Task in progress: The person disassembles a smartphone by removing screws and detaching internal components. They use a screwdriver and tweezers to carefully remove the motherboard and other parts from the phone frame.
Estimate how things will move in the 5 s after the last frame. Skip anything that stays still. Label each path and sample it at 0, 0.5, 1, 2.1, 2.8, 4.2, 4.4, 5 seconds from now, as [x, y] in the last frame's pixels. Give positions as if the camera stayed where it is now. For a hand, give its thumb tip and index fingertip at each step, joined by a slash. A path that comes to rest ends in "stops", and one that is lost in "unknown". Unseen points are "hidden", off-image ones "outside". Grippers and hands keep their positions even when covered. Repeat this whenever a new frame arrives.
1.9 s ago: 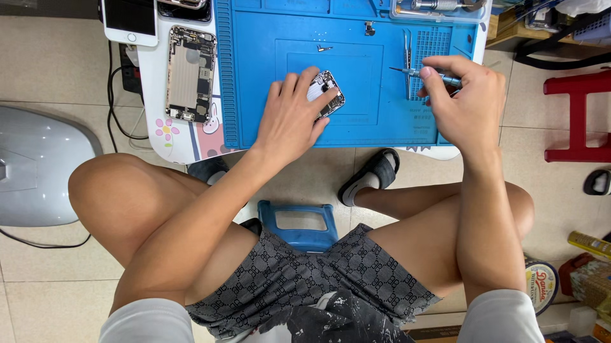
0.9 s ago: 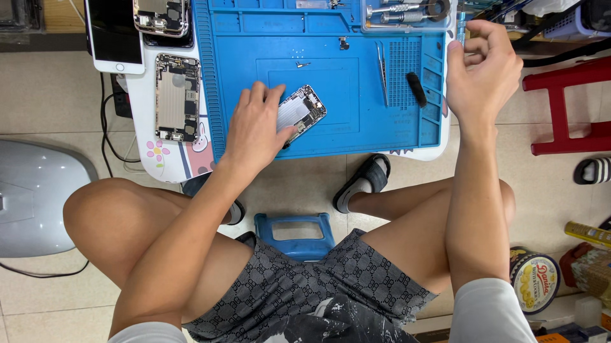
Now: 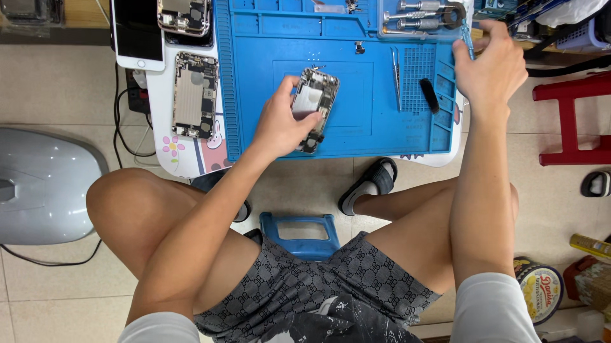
opened smartphone frame with motherboard: [313, 109] [310, 106] [325, 111] [323, 115] [324, 122] [320, 125] [316, 124] [313, 128]
left hand: [321, 114]/[307, 88] [328, 108]/[310, 74] [341, 116]/[325, 79] [339, 117]/[326, 94] [340, 123]/[327, 97] [339, 103]/[337, 101] [333, 101]/[334, 101] [330, 102]/[334, 99]
right hand: [460, 39]/[482, 24] [393, 120]/[374, 117] [345, 138]/[337, 138] [345, 134]/[343, 135] [344, 142]/[343, 147] [336, 143]/[329, 144] [335, 144]/[327, 145] [329, 147]/[322, 148]

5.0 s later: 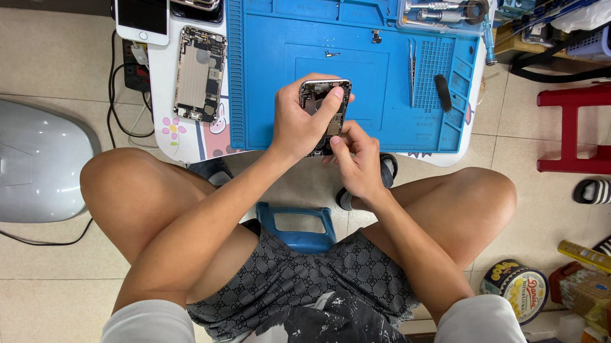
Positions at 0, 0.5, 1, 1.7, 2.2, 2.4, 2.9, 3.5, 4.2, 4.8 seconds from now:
opened smartphone frame with motherboard: [324, 116] [317, 120] [319, 121] [334, 118] [334, 123] [335, 126] [328, 116] [329, 118] [336, 122] [336, 122]
left hand: [346, 89]/[350, 87] [341, 86]/[336, 107] [345, 82]/[333, 108] [354, 108]/[345, 54] [359, 122]/[352, 56] [359, 124]/[352, 56] [331, 78]/[337, 69] [335, 82]/[338, 77] [340, 91]/[344, 86] [338, 94]/[342, 89]
right hand: [337, 138]/[329, 138] [333, 143]/[326, 143] [337, 144]/[332, 146] [346, 139]/[341, 149] [343, 144]/[332, 147] [342, 145]/[340, 154] [348, 138]/[338, 141] [347, 142]/[341, 132] [356, 150]/[350, 137] [356, 149]/[350, 138]

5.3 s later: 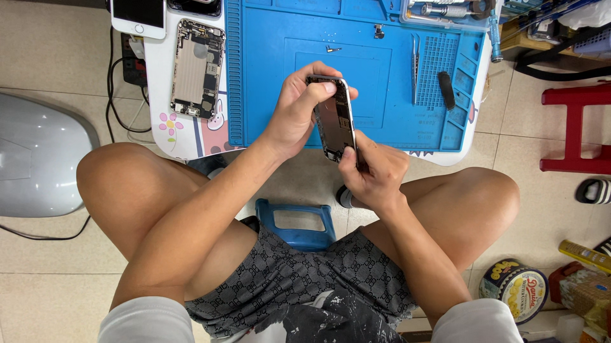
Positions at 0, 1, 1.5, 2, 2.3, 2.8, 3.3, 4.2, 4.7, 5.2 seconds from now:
opened smartphone frame with motherboard: [333, 119] [333, 115] [339, 107] [338, 108] [338, 108] [336, 107] [333, 107] [334, 107] stops
left hand: [333, 85]/[339, 82] [331, 73]/[342, 68] [337, 112]/[334, 84] [334, 114]/[330, 79] [334, 115]/[332, 78] [334, 120]/[326, 83] [331, 119]/[325, 78] [332, 120]/[326, 77] stops
right hand: [352, 146]/[345, 134] [350, 139]/[341, 132] [354, 128]/[346, 122] [347, 128]/[362, 118] [352, 128]/[362, 122] [347, 95]/[337, 76] [340, 94]/[333, 78] [336, 87]/[334, 84] [343, 78]/[337, 76] [339, 74]/[337, 75]

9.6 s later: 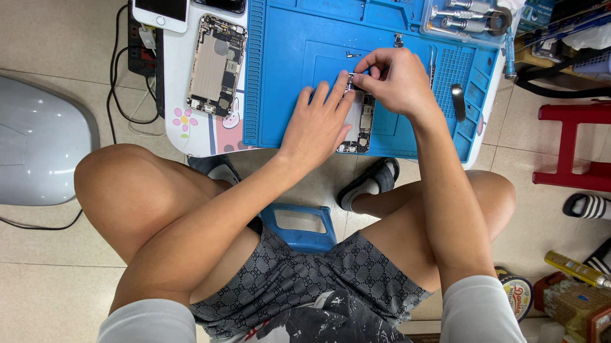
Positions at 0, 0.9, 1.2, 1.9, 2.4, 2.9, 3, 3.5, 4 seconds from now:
right hand: [356, 77]/[357, 77] [356, 78]/[357, 76] [357, 74]/[356, 76] [370, 66]/[364, 72] [399, 65]/[389, 68] [424, 60]/[415, 61] [435, 58]/[426, 59] [480, 81]/[475, 77] [505, 122]/[502, 116]

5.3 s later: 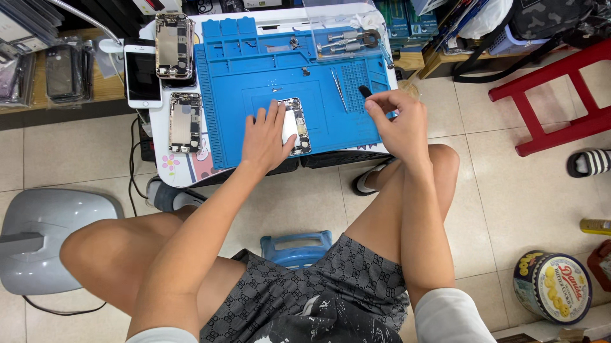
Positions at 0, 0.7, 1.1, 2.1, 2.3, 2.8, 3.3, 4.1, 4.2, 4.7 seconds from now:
silver precision screwdriver: [342, 43] [342, 43] [334, 40] [324, 80] [326, 75] [310, 74] stops
right hand: [369, 103]/[368, 100] [340, 32]/[336, 30] [323, 43]/[321, 38] [316, 79]/[320, 75] [317, 70]/[317, 74] [303, 74]/[299, 71] [298, 77]/[298, 76] [295, 75]/[297, 77] [296, 76]/[300, 76] [304, 75]/[302, 73]

